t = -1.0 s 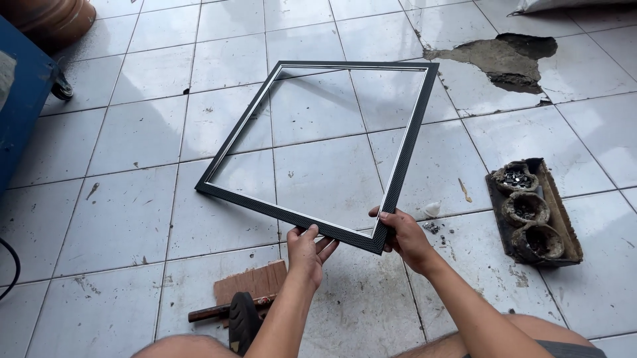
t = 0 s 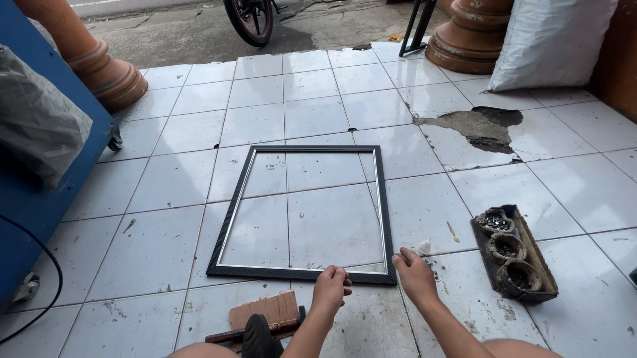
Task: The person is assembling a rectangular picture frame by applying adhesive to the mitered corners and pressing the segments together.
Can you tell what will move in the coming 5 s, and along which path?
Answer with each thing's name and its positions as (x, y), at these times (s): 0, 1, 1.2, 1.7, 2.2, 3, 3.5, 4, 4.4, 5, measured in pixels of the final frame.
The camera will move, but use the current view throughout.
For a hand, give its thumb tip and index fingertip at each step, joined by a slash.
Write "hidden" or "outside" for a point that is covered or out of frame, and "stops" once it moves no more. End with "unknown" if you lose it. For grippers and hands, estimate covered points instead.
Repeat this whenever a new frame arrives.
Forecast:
black rectangular picture frame: (307, 211) (295, 220) (297, 221) (293, 216) (250, 140) (285, 200) (280, 198) (273, 200) (269, 200) (264, 201)
flat reddish-brown wooden block: (264, 312) (264, 312) (264, 312) (264, 312) (264, 312) (264, 312) (264, 312) (284, 324) (283, 322) (310, 292)
left hand: (341, 270)/(347, 279) (232, 256)/(237, 258) (247, 254)/(251, 254) (263, 241)/(265, 243) (262, 245)/(262, 246) (273, 262)/(271, 267) (270, 254)/(267, 259) (271, 256)/(269, 258) (266, 257)/(264, 257) (267, 263)/(266, 258)
right hand: (396, 256)/(401, 249) (362, 290)/(365, 278) (344, 286)/(341, 269) (322, 273)/(316, 262) (283, 228)/(283, 207) (330, 222)/(330, 210) (291, 294)/(292, 290) (295, 336)/(290, 300) (295, 342)/(297, 300) (350, 284)/(326, 281)

